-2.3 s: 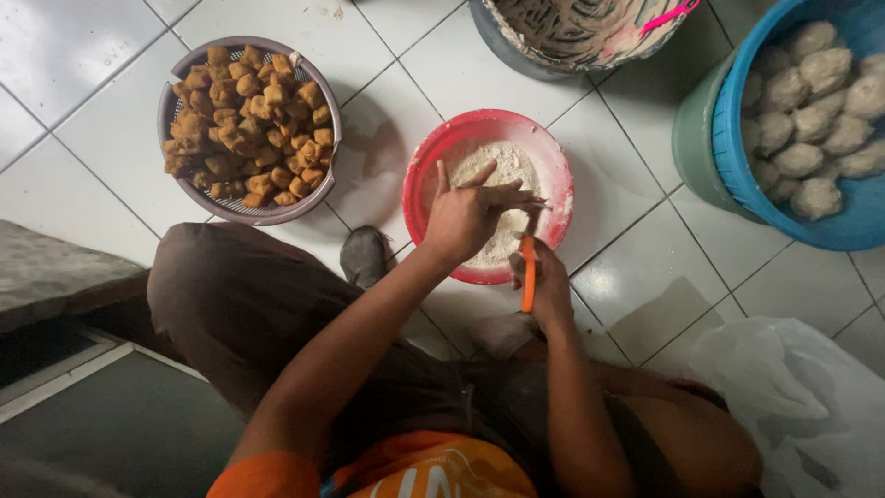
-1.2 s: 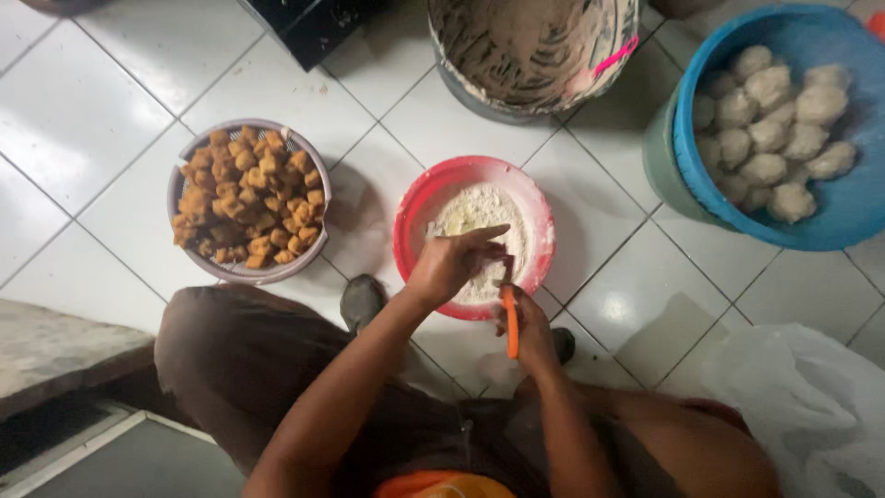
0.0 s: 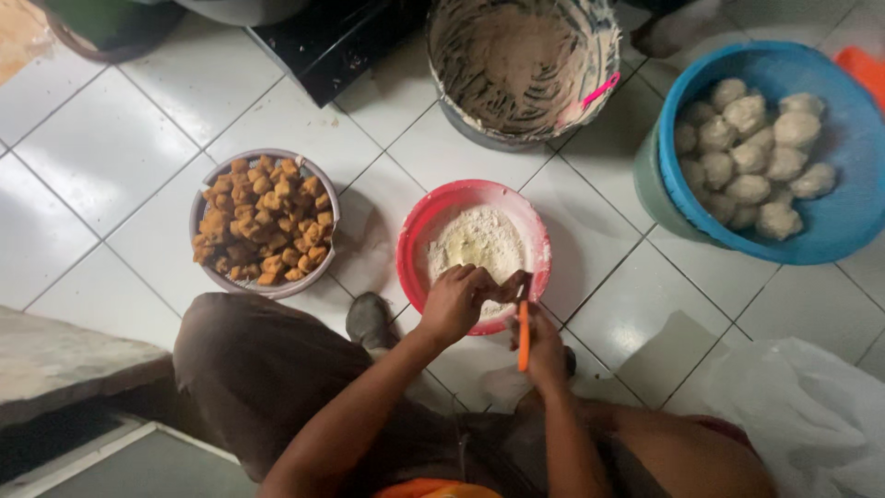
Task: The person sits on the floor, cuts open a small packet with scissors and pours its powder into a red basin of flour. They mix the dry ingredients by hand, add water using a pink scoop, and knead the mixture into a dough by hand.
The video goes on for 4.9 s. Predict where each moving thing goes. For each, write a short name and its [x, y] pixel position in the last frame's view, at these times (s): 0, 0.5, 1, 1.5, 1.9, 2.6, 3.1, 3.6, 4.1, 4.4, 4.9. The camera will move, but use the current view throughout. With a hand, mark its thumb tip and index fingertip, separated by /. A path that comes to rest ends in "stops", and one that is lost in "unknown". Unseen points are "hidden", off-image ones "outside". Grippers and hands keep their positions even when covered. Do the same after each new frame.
orange-handled scissors: [524, 329] [583, 322] [556, 339] hidden hidden hidden hidden hidden hidden hidden hidden
small seasoning packet: [512, 286] [594, 297] [556, 301] outside hidden hidden hidden hidden hidden hidden hidden
red basin of flour: [474, 256] [474, 256] [474, 256] [474, 256] [474, 256] [474, 256] [479, 267] [486, 277] [491, 288] stops
left hand: [487, 291]/[490, 286] [390, 314]/[396, 266] [454, 413]/[472, 377] [449, 447]/[460, 386] [422, 435]/[430, 379] [363, 243]/[377, 218] [416, 307]/[402, 293] [412, 303]/[407, 301] [412, 299]/[413, 311] [411, 296]/[415, 305] [414, 307]/[415, 308]
right hand: [519, 319]/[514, 306] [588, 296]/[578, 306] [562, 312]/[563, 312] [583, 342]/[591, 334] [514, 335]/[523, 327] [723, 323]/[737, 294] [459, 322]/[445, 289] [476, 314]/[486, 293] [461, 273]/[470, 253] [482, 334]/[467, 309] [479, 277]/[480, 264]

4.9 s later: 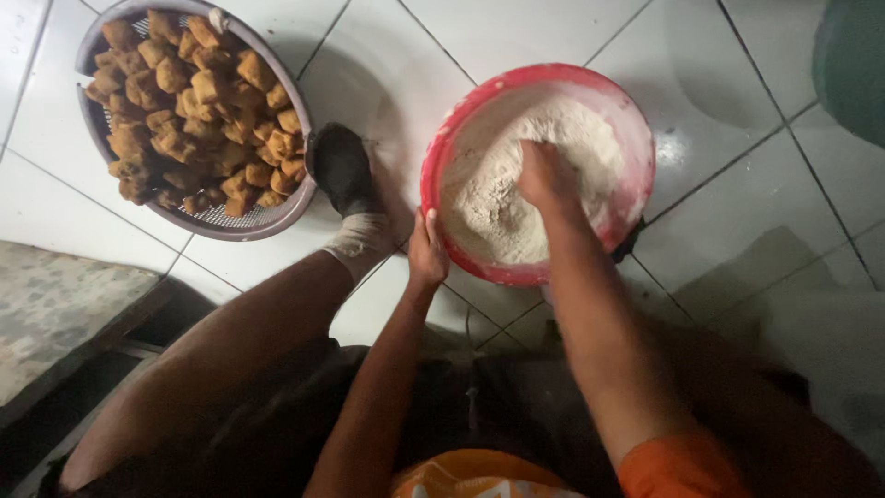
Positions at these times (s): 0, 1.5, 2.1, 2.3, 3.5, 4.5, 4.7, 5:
left hand: [433, 210]/[434, 201] [443, 227]/[443, 215] [443, 229]/[440, 212] [444, 228]/[441, 215] [446, 223]/[440, 220] [449, 215]/[435, 212] stops
right hand: [521, 160]/[523, 136] [552, 195]/[576, 188] [527, 182]/[499, 182] [528, 154]/[515, 151] [549, 126]/[576, 115] [557, 147]/[569, 132] [509, 125]/[514, 124] [486, 178]/[496, 155]

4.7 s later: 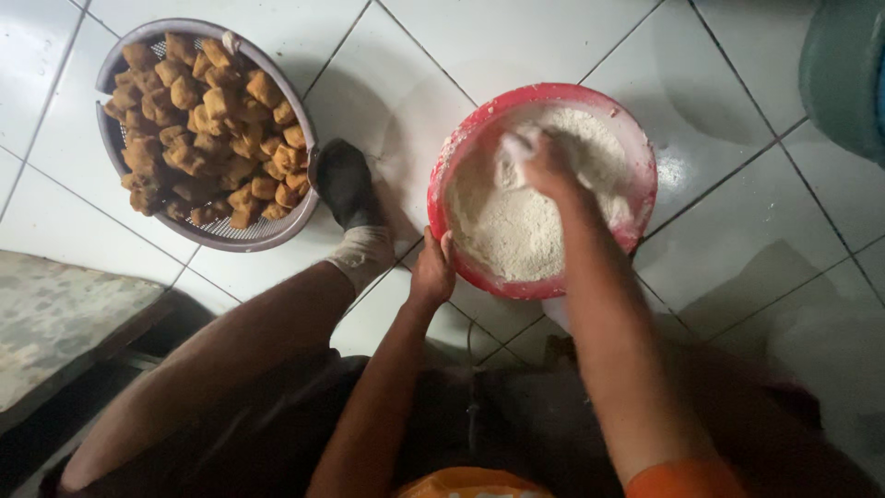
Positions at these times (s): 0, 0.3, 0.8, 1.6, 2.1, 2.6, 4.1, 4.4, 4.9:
red basin of flour: [542, 191] [543, 192] [549, 194] [549, 194] [544, 188] [517, 192] [547, 183] stops
left hand: [450, 231]/[436, 228] [451, 233]/[437, 227] [454, 227]/[450, 227] [462, 220]/[460, 221] [445, 219]/[427, 205] [434, 218]/[427, 210] [464, 246]/[445, 226] stops
right hand: [508, 141]/[513, 140] [486, 192]/[495, 171] [538, 200]/[549, 201] [535, 172]/[531, 173] [520, 230]/[545, 217] unknown

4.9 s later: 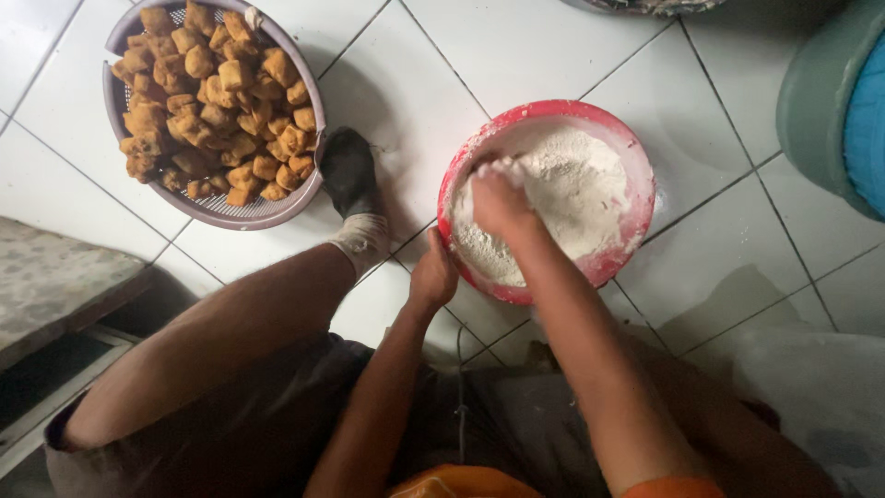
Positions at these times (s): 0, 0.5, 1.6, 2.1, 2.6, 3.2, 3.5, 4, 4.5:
red basin of flour: [546, 202] [548, 198] [546, 201] [547, 200] [557, 187] [566, 167] stops
left hand: [454, 247]/[440, 230] [458, 249]/[445, 231] [457, 249]/[444, 232] [458, 248]/[447, 226] [464, 214]/[456, 193] [477, 191]/[471, 187] [463, 150]/[443, 131] [419, 335]/[446, 320] [442, 314]/[461, 294]
right hand: [480, 201]/[480, 194] [585, 234]/[586, 230] [534, 169]/[534, 159] [578, 197]/[592, 188] [530, 178]/[531, 167] [525, 175]/[539, 154] [578, 161]/[593, 147] [559, 175]/[580, 153] [528, 197]/[543, 183]

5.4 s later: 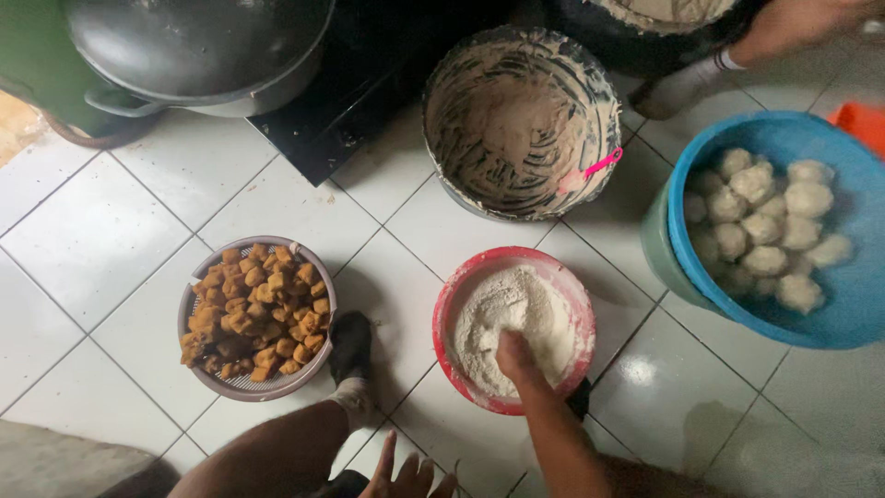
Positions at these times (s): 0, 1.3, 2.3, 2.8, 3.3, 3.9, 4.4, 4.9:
left hand: [432, 495]/[448, 470] [427, 473]/[435, 452] outside/[445, 477] outside/[442, 470] outside/[443, 463] outside/[446, 458] outside/[445, 463] [430, 495]/[438, 469]
right hand: [496, 332]/[496, 329] [527, 336]/[532, 329] [527, 331]/[537, 326] [514, 333]/[529, 325] [533, 326]/[538, 319] [571, 292]/[569, 289] [624, 208]/[611, 208] [718, 77]/[666, 75]

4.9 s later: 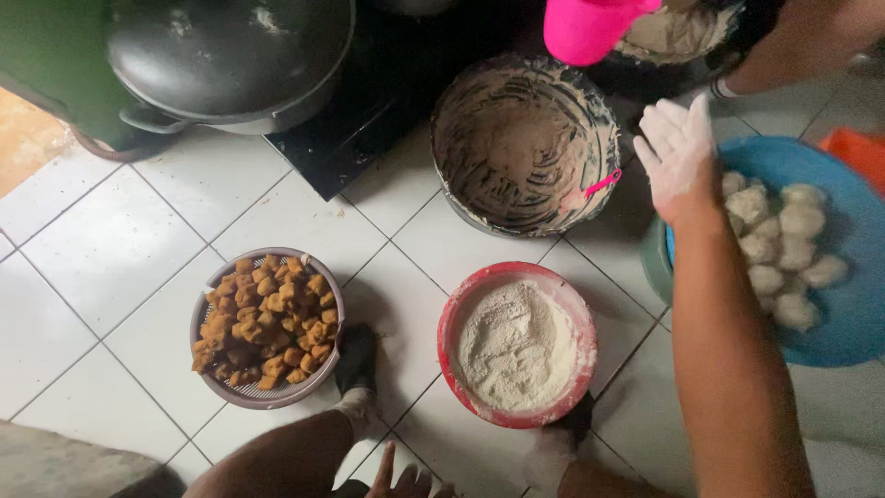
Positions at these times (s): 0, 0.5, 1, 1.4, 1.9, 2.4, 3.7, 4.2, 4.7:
pink long-handled scoop: [592, 24] [640, 137] [635, 227] [632, 296] [620, 322] [628, 326] [646, 339] [665, 365] [636, 385]
left hand: outside/[441, 483] outside outside outside outside outside outside/[461, 495] outside/[456, 493] outside/[415, 462]
right hand: [709, 107]/[661, 104] [732, 49]/[682, 59] unknown

